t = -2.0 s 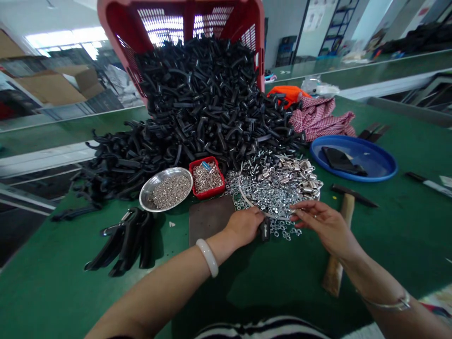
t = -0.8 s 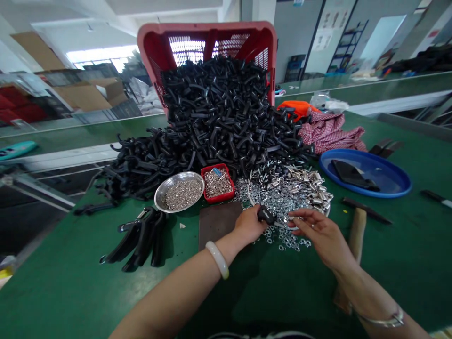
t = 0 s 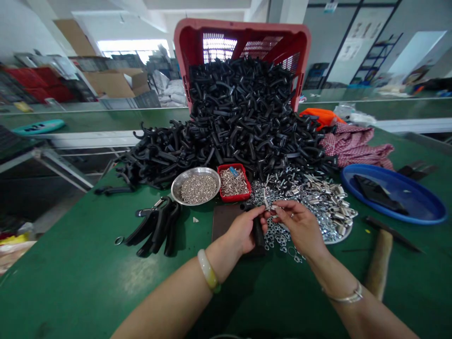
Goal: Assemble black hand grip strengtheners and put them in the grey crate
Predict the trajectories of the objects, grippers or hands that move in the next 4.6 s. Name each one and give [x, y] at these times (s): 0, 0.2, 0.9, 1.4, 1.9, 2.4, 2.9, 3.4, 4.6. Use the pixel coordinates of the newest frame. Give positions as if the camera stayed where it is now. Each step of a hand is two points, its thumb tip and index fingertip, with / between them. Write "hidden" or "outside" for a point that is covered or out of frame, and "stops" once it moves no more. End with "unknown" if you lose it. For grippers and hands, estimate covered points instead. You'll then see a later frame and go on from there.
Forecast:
black plastic grip handle: [258, 232] [256, 234] [255, 244] [251, 243] [245, 239] [239, 222] [242, 225] [241, 227] [233, 218]
small metal spring: [272, 210] [270, 211] [260, 209] [258, 209] [261, 211] hidden hidden hidden [235, 196]
left hand: [264, 207]/[264, 211] [263, 208]/[262, 211] [267, 224]/[265, 226] [265, 225]/[263, 227] [264, 226]/[265, 224] [244, 203]/[249, 208] [245, 202]/[248, 210] [246, 202]/[248, 207] [226, 203]/[237, 213]
right hand: [277, 209]/[276, 204] [277, 209]/[276, 206] [267, 210]/[262, 205] [265, 210]/[260, 206] [269, 204]/[267, 201] [269, 186]/[268, 188] [248, 207]/[244, 203] [273, 182]/[272, 183] [244, 230]/[231, 220]

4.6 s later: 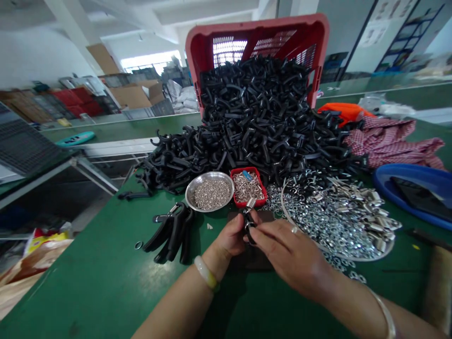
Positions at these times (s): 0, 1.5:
small metal spring: [251, 204] [245, 214]
left hand: [241, 213]/[253, 222] [258, 214]/[255, 220]
right hand: [262, 244]/[247, 232] [263, 218]/[264, 226]

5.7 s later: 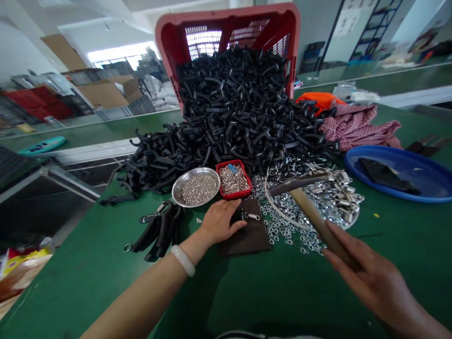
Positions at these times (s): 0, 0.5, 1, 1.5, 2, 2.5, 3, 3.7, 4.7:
black plastic grip handle: [237, 217] [231, 220] [233, 220] [234, 214] [227, 222] [233, 220] [224, 231] [234, 225] [239, 229]
black plastic grip handle: hidden hidden hidden hidden hidden [139, 192] [217, 208] [224, 192] [228, 224]
small metal spring: [254, 217] [252, 215] [249, 214] [247, 206] [245, 197] [254, 198] [241, 196] [255, 194] [245, 205]
wooden-handled hammer: [318, 222] [276, 206] [365, 235] hidden hidden hidden [401, 255] stops
left hand: [246, 223]/[241, 204] [247, 231]/[235, 210] [248, 228]/[235, 209] [263, 219]/[240, 194] [164, 183]/[161, 179] [159, 183]/[157, 180] [219, 193]/[227, 198] [232, 191]/[234, 189] [230, 198]/[235, 207]
right hand: [329, 254]/[330, 222] [293, 238]/[285, 212] [344, 249]/[356, 224] unknown

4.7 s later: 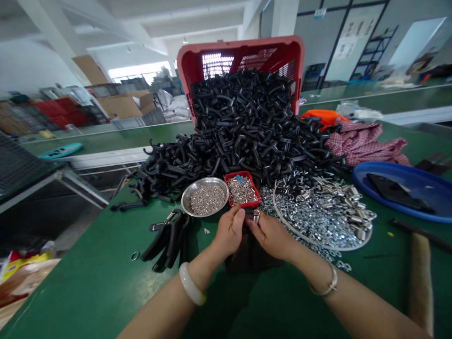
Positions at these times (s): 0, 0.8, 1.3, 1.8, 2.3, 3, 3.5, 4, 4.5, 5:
black plastic grip handle: [254, 241] [254, 229] [253, 231] [243, 232] [243, 232] [243, 232] [243, 232] [251, 237] [248, 239] [248, 242]
black plastic grip handle: [240, 235] [232, 214] [247, 214] [242, 216] [242, 216] [242, 216] [252, 217] [255, 216] [240, 214] [240, 217]
small metal spring: [256, 217] [260, 222] [262, 225] stops
left hand: [243, 209]/[247, 218] [266, 241]/[246, 205] [262, 252]/[256, 211] [248, 206]/[243, 197] [239, 183]/[237, 184] [240, 190]/[241, 189] [255, 220]/[249, 219] [259, 227]/[251, 224] [261, 251]/[252, 221] [260, 249]/[251, 222]
right hand: [248, 219]/[248, 220] [253, 211]/[248, 217] [278, 183]/[275, 185] [245, 191]/[245, 191] [254, 196]/[251, 197] [274, 226]/[265, 219] [269, 218]/[268, 220] [267, 219]/[268, 221] [267, 221]/[266, 223] [276, 234]/[265, 223]

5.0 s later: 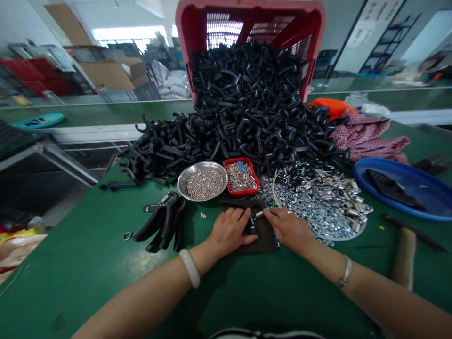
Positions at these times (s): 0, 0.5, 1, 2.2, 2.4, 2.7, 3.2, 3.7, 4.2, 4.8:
black plastic grip handle: [249, 229] [243, 226] [241, 227] stops
black plastic grip handle: [239, 203] [244, 204] [243, 203] [237, 204] [237, 204] [236, 203] [236, 203] [235, 204] [236, 204] [233, 213]
small metal spring: [259, 215] [254, 210] stops
blue-handled tweezers: [242, 167] [242, 167] [242, 167] [268, 197] [268, 198] [266, 197] [270, 196] [265, 196] [271, 171] [234, 165]
left hand: [257, 236]/[250, 210] [251, 206]/[239, 215] [241, 208]/[241, 196] [242, 210]/[240, 197] [242, 210]/[240, 197] [242, 210]/[239, 197] [242, 210]/[239, 197] [241, 210]/[239, 197] [242, 209]/[238, 196] [206, 187]/[205, 188]
right hand: [274, 222]/[263, 211] [261, 211]/[258, 212] [256, 201]/[260, 203] [257, 201]/[262, 196] [256, 203]/[260, 199] [255, 204]/[258, 200] [255, 202]/[261, 197] [253, 201]/[259, 197] [255, 178]/[259, 171] [219, 182]/[217, 182]

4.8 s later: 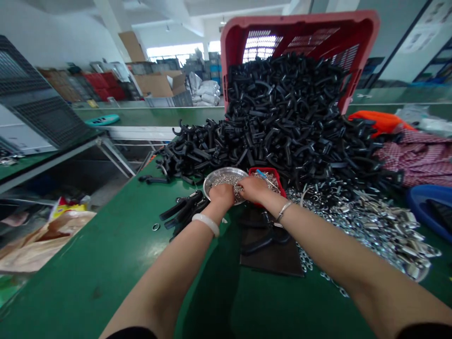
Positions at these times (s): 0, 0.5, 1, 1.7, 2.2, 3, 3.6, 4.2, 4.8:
left hand: [230, 194]/[229, 194] [233, 193]/[230, 193] [233, 192]/[231, 193] [266, 218]/[263, 217] [267, 219]/[262, 217] [271, 207]/[266, 217] [261, 209]/[259, 212] [255, 211]/[256, 209] [254, 212]/[257, 209]
right hand: [243, 190]/[241, 190] [241, 189]/[239, 191] [264, 194]/[265, 195] [291, 224]/[284, 220] [291, 229]/[282, 225] [268, 211]/[266, 211] [278, 223]/[279, 223] [273, 226]/[270, 224] [274, 230]/[268, 228]

